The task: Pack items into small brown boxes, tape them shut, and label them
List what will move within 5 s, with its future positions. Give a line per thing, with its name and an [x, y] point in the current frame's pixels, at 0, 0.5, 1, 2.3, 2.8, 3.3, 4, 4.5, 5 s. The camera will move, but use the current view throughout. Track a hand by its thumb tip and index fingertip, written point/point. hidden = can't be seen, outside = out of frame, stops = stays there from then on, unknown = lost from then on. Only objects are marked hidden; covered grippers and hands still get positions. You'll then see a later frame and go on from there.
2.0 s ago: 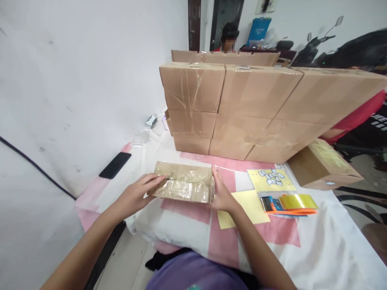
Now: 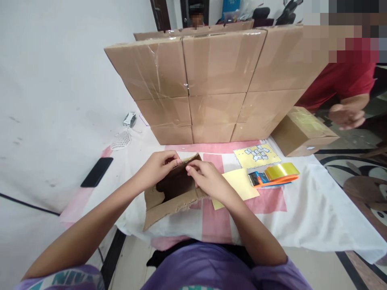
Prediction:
small brown cardboard box: [174, 189] [171, 199] [170, 199] [172, 201] [172, 203] [168, 203] [177, 192] [180, 199] [177, 200]
left hand: [182, 160]/[179, 168] [187, 172]/[178, 178] [185, 171]/[178, 179] [185, 179]/[184, 179] [179, 171]/[176, 175] [184, 180]/[174, 175] [186, 177]/[175, 185] [187, 190]/[177, 181] [193, 191]/[180, 190]
right hand: [185, 168]/[184, 175] [181, 176]/[180, 184] [179, 177]/[183, 190] [181, 175]/[183, 185] [184, 176]/[185, 186] [184, 172]/[182, 188] [185, 183]/[184, 199] [184, 189]/[183, 197] [185, 191]/[186, 207]

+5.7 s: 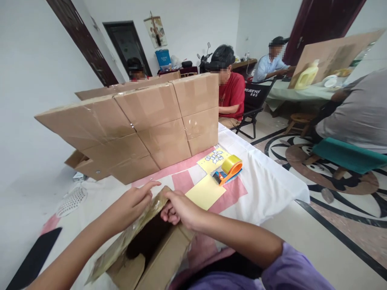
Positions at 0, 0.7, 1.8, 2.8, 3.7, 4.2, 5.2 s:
small brown cardboard box: [147, 246] [150, 231] [154, 202] [151, 178] stops
strip of used clear tape: [134, 226] [127, 202] [33, 235] [106, 272] outside outside hidden
left hand: [154, 192]/[160, 187] [122, 189]/[119, 179] [20, 232]/[13, 238] [92, 281]/[108, 258] outside/[113, 289] outside outside
right hand: [162, 194]/[161, 206] [165, 192]/[169, 202] [157, 171]/[161, 185] [94, 261]/[99, 278] [106, 288]/outside outside [139, 277]/[137, 273]

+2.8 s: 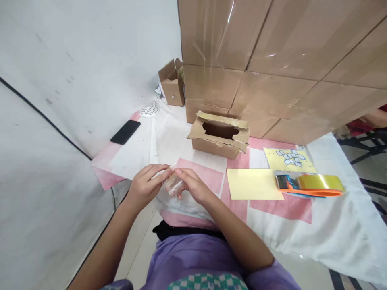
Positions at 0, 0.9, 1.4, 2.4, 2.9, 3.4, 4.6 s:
small brown cardboard box: [219, 135] [219, 135] [219, 135] [219, 135] [219, 135] [219, 135] [212, 140]
strip of used clear tape: [172, 182] [165, 194] [162, 202] hidden hidden hidden hidden
left hand: [161, 178]/[175, 173] [164, 193]/[166, 192] [161, 209]/[169, 200] [139, 198]/[138, 201] [142, 195]/[141, 197] [129, 165]/[139, 168] [214, 140]/[219, 141]
right hand: [172, 170]/[167, 182] [166, 190]/[164, 196] [162, 203]/[162, 194] [181, 198]/[181, 195] [198, 193]/[199, 191] [246, 158]/[246, 148] [234, 135]/[231, 138]

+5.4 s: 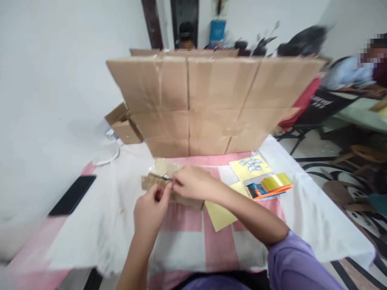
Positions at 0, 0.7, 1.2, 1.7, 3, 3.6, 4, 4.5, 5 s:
small brown cardboard box: [169, 181] [181, 184] [183, 186] [184, 184] [180, 186] [190, 177] stops
strip of used clear tape: [167, 184] [171, 187] [167, 187] [168, 193] [138, 192] [95, 232] [145, 211] [175, 227] [177, 226]
left hand: [169, 186]/[161, 201] [170, 192]/[164, 201] [172, 189]/[166, 196] [170, 190]/[163, 203] [120, 196]/[110, 213] [82, 240]/[72, 261] [143, 211]/[129, 233] [180, 241]/[186, 214] [172, 224]/[177, 219]
right hand: [173, 186]/[178, 189] [181, 188]/[183, 192] [175, 197]/[179, 191] [173, 193]/[178, 193] [176, 190]/[180, 193] [153, 190]/[154, 179] [153, 212]/[154, 214] [180, 224]/[173, 223] [189, 218]/[185, 225]

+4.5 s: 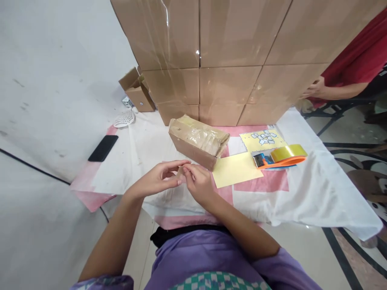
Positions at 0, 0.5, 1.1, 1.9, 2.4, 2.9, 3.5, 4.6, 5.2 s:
left hand: [184, 180]/[191, 164] [178, 168]/[184, 169] [172, 165]/[174, 166] [179, 173]/[186, 167] [182, 173]/[186, 170] [179, 170]/[181, 171] [183, 176]/[186, 169] [181, 174]/[182, 171] [184, 176]/[183, 180]
right hand: [185, 170]/[179, 170] [194, 168]/[190, 174] [184, 188]/[189, 167] [186, 169]/[182, 173] [187, 167]/[185, 168] [187, 168]/[187, 167] [189, 169]/[190, 166] [186, 169]/[186, 171] [183, 172]/[185, 182]

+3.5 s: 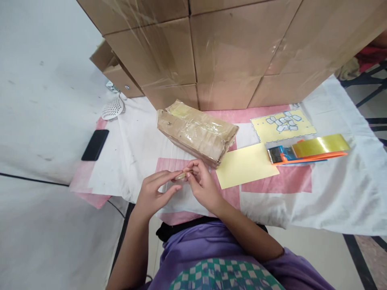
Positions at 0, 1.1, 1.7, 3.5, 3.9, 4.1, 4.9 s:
small brown cardboard box: [197, 133] [197, 133] [197, 133] [197, 133] [197, 133] [187, 135] [186, 144]
left hand: [178, 182]/[182, 174] [176, 180]/[178, 175] [178, 184]/[178, 187] unknown
right hand: [185, 173]/[186, 170] [181, 175]/[182, 174] [177, 179]/[181, 189] [188, 211]/[200, 216] [228, 140]/[234, 119] [209, 151]/[210, 130] [212, 160]/[212, 140]

